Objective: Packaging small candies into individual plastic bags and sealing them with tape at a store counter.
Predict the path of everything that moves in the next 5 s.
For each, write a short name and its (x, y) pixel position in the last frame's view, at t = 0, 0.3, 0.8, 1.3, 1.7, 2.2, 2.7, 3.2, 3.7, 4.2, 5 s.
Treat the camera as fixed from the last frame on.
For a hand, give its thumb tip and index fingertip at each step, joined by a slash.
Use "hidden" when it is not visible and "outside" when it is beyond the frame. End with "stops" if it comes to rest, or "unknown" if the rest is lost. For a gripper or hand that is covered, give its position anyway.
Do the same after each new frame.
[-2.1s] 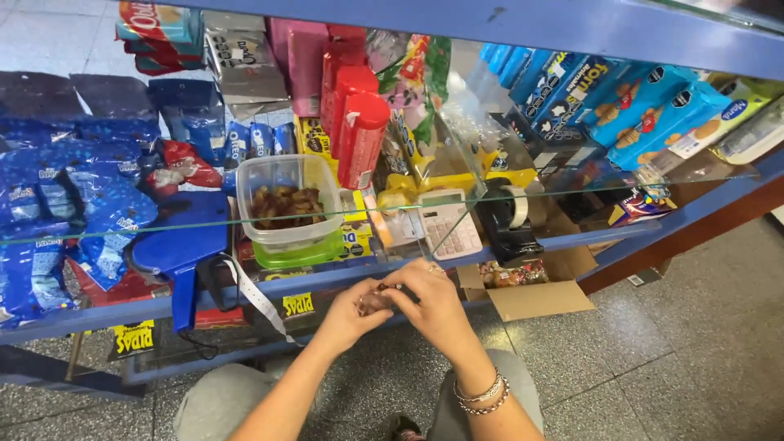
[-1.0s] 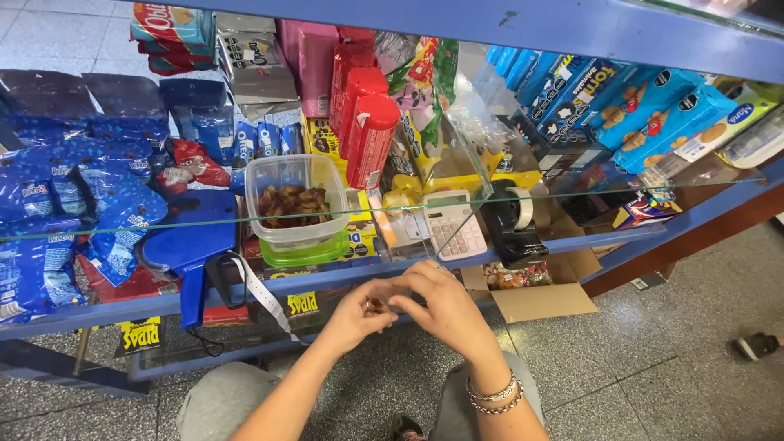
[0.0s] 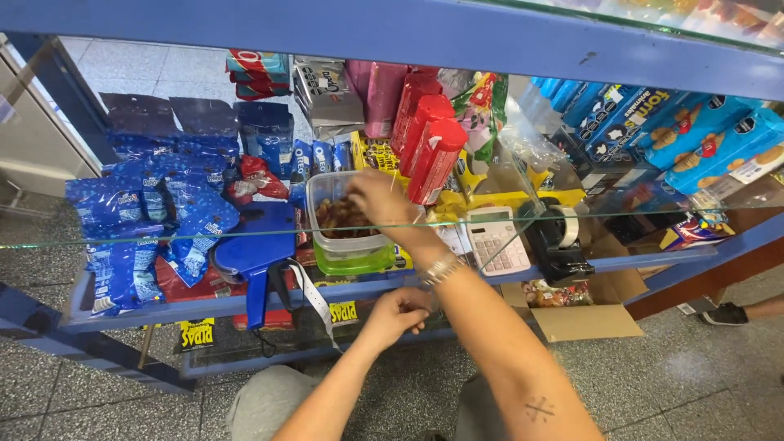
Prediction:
small brown candies: hidden hidden hidden hidden hidden (420, 261) (434, 285) (432, 281) (441, 281) hidden hidden
left hand: (427, 314)/(429, 304) (425, 317)/(426, 308) (432, 326)/(434, 308) (436, 319)/(442, 304) (432, 317)/(436, 301) (428, 318)/(434, 297) (432, 326)/(436, 296) (434, 327)/(438, 294) stops
right hand: (350, 198)/(349, 192) (418, 273)/(420, 268) (432, 290)/(428, 289) (340, 211)/(343, 210) (333, 217)/(331, 214) (421, 264)/(425, 261) (438, 288)/(438, 285) (437, 285)/(438, 284) (445, 283)/(447, 282) (430, 295)/(433, 299) (444, 311)/(451, 313)

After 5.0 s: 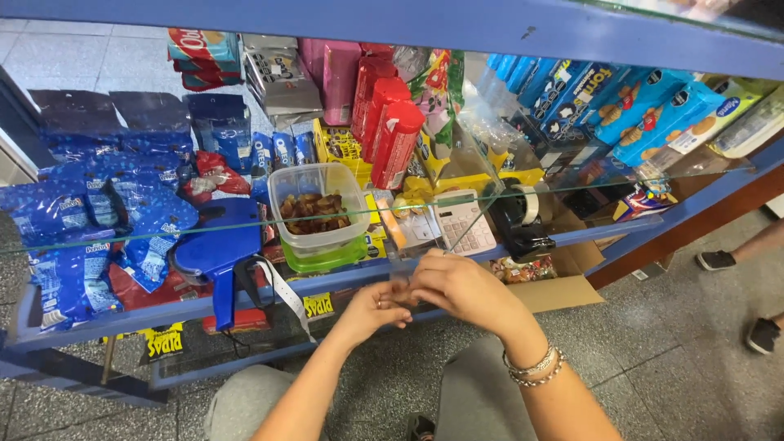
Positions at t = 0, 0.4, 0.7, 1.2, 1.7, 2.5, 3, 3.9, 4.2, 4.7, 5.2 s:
small clear plastic bag with candies: (401, 289) (400, 294) (406, 295) (400, 284) (400, 293) (399, 293) (400, 296) (407, 286) (415, 300) stops
small brown candies: hidden hidden hidden hidden hidden hidden (296, 200) (424, 262) (431, 283) (411, 292) hidden
left hand: (410, 316)/(411, 287) (408, 307)/(413, 287) (399, 292)/(412, 287) (407, 303)/(410, 283) (407, 307)/(412, 290) (404, 308)/(408, 291) (412, 309)/(416, 294) (408, 312)/(415, 292) (414, 323)/(423, 303) stops
right hand: (412, 295)/(419, 296) (411, 294)/(416, 292) (411, 286)/(417, 288) (329, 208)/(327, 207) (300, 219)/(299, 204) (314, 192)/(306, 184) (302, 206)/(301, 193) (429, 270)/(423, 261) (440, 289)/(434, 283) (422, 302)/(419, 296) (428, 288)/(431, 285)

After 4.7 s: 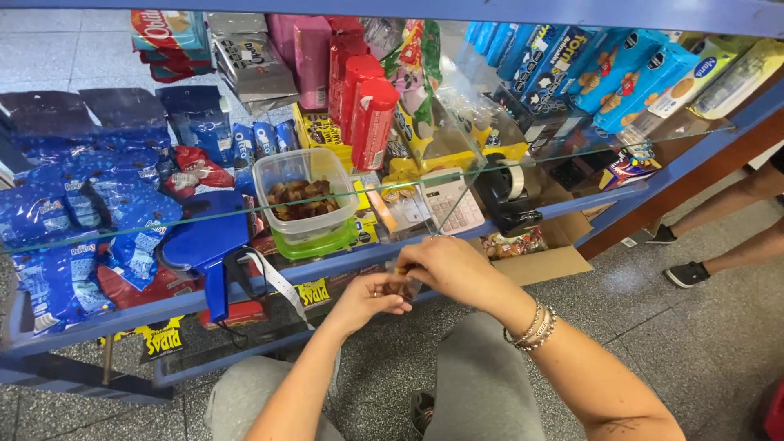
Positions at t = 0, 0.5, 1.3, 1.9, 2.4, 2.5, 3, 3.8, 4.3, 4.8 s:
small clear plastic bag with candies: (402, 284) (403, 280) (402, 283) (399, 281) (389, 274) (385, 276) (391, 273) (420, 274) (423, 276) (429, 284)
left hand: (403, 301)/(410, 278) (406, 302)/(413, 281) (404, 302)/(410, 282) (402, 291)/(409, 278) (385, 265)/(398, 265) (385, 264)/(395, 265) (379, 265)/(387, 265) (415, 267)/(424, 269) (411, 271)/(417, 272) (421, 282)/(425, 274)
right hand: (413, 279)/(410, 273) (419, 265)/(422, 262) (409, 275)/(408, 273) (416, 286)/(418, 275) (399, 273)/(407, 240) (395, 279)/(405, 255) (410, 271)/(407, 263) (435, 289)/(438, 283) (439, 286)/(436, 278) (442, 285)/(440, 278)

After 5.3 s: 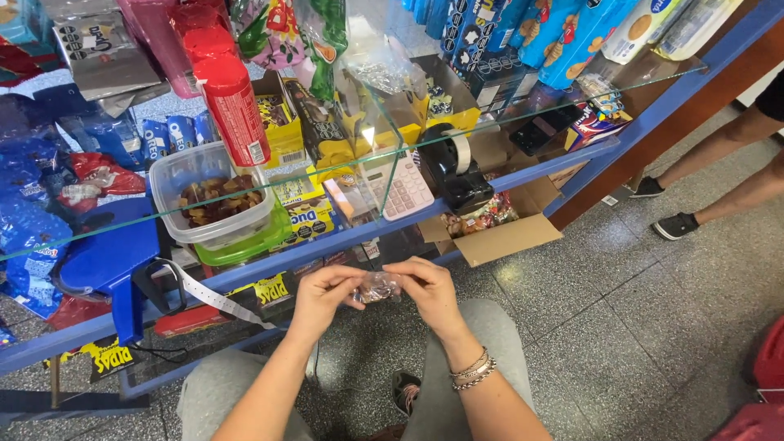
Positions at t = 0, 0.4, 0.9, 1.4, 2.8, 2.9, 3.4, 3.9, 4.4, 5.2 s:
small clear plastic bag with candies: (376, 288) (374, 285) (381, 283) (379, 285) (372, 271) (374, 271) (371, 272) (373, 272) (371, 271) (366, 263)
strip of clear tape: hidden hidden hidden hidden hidden hidden (472, 188) (476, 190) (489, 203) (369, 265)
left hand: (360, 280)/(364, 270) (348, 272)/(359, 255) (373, 288)/(375, 276) (372, 293)/(372, 276) (361, 280)/(363, 271) (361, 280)/(364, 272) (360, 280)/(362, 271) (361, 281)/(363, 272) (359, 280)/(361, 270) (358, 273)/(357, 263)
right hand: (391, 276)/(384, 269) (398, 275)/(386, 279) (408, 265)/(393, 265) (388, 285)/(387, 280) (482, 180)/(485, 183) (483, 186)/(486, 188) (478, 193)/(483, 198) (479, 192)/(482, 195) (484, 211)/(486, 211) (368, 279)/(379, 243)

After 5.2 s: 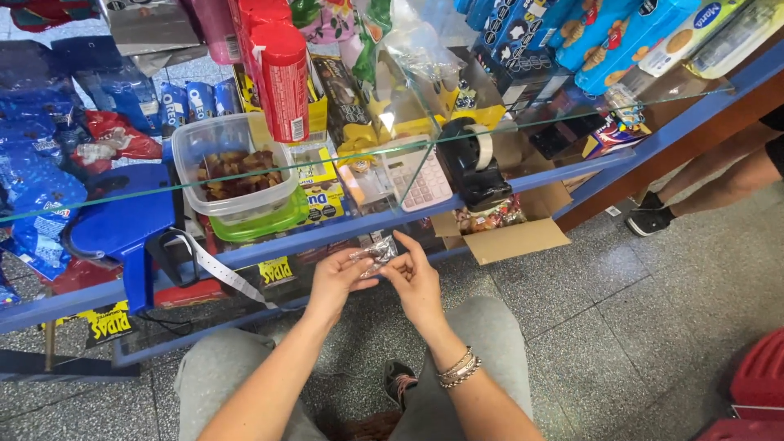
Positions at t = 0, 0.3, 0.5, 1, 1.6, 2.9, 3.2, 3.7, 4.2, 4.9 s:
small clear plastic bag with candies: (381, 252) (382, 251) (384, 252) (372, 252) (372, 272) (386, 274) (389, 281) (382, 278) (368, 283) (368, 182)
left hand: (372, 261)/(371, 251) (373, 261)/(372, 251) (377, 264)/(373, 250) (370, 258)/(366, 249) (373, 264)/(373, 258) (385, 289)/(383, 252) (385, 279)/(385, 259) (374, 264)/(376, 255) (361, 258)/(366, 253) (319, 238)/(333, 240)
right hand: (383, 268)/(396, 233) (385, 267)/(399, 232) (384, 266)/(401, 232) (385, 272)/(399, 238) (375, 278)/(369, 266) (382, 285)/(384, 258) (382, 285)/(381, 268) (383, 280)/(380, 262) (376, 293)/(378, 290) (381, 241)/(378, 241)

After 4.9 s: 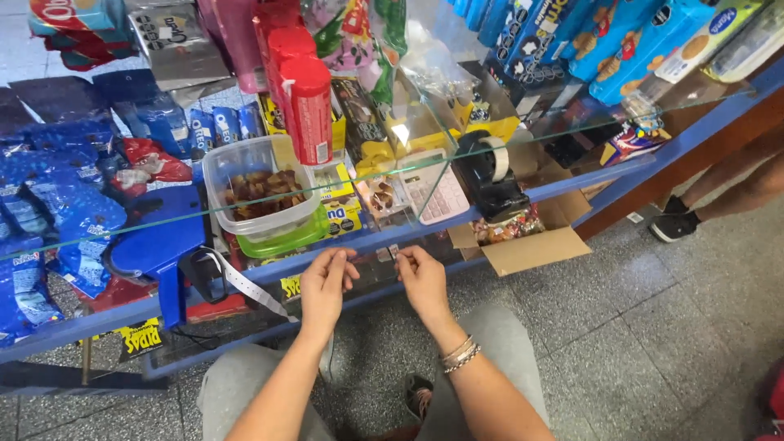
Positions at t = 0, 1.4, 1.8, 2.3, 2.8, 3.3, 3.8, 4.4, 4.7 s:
empty clear plastic bag: hidden hidden (423, 116) (451, 193) (386, 267) (394, 285) (387, 276) (391, 275) (392, 283)
left hand: (341, 254)/(355, 255) (358, 255)/(370, 260) (358, 254)/(369, 260) (376, 268)/(383, 265) (368, 274)/(376, 267) (378, 286)/(378, 287) (365, 280)/(368, 271) (375, 284)/(379, 286) (377, 286)/(384, 282)
right hand: (401, 255)/(397, 255) (428, 80)/(423, 64) (434, 127)/(439, 119) (464, 205)/(459, 202) (408, 278)/(410, 270) (405, 280)/(412, 288) (406, 276)/(401, 275) (405, 279)/(407, 283) (404, 280)/(398, 275)

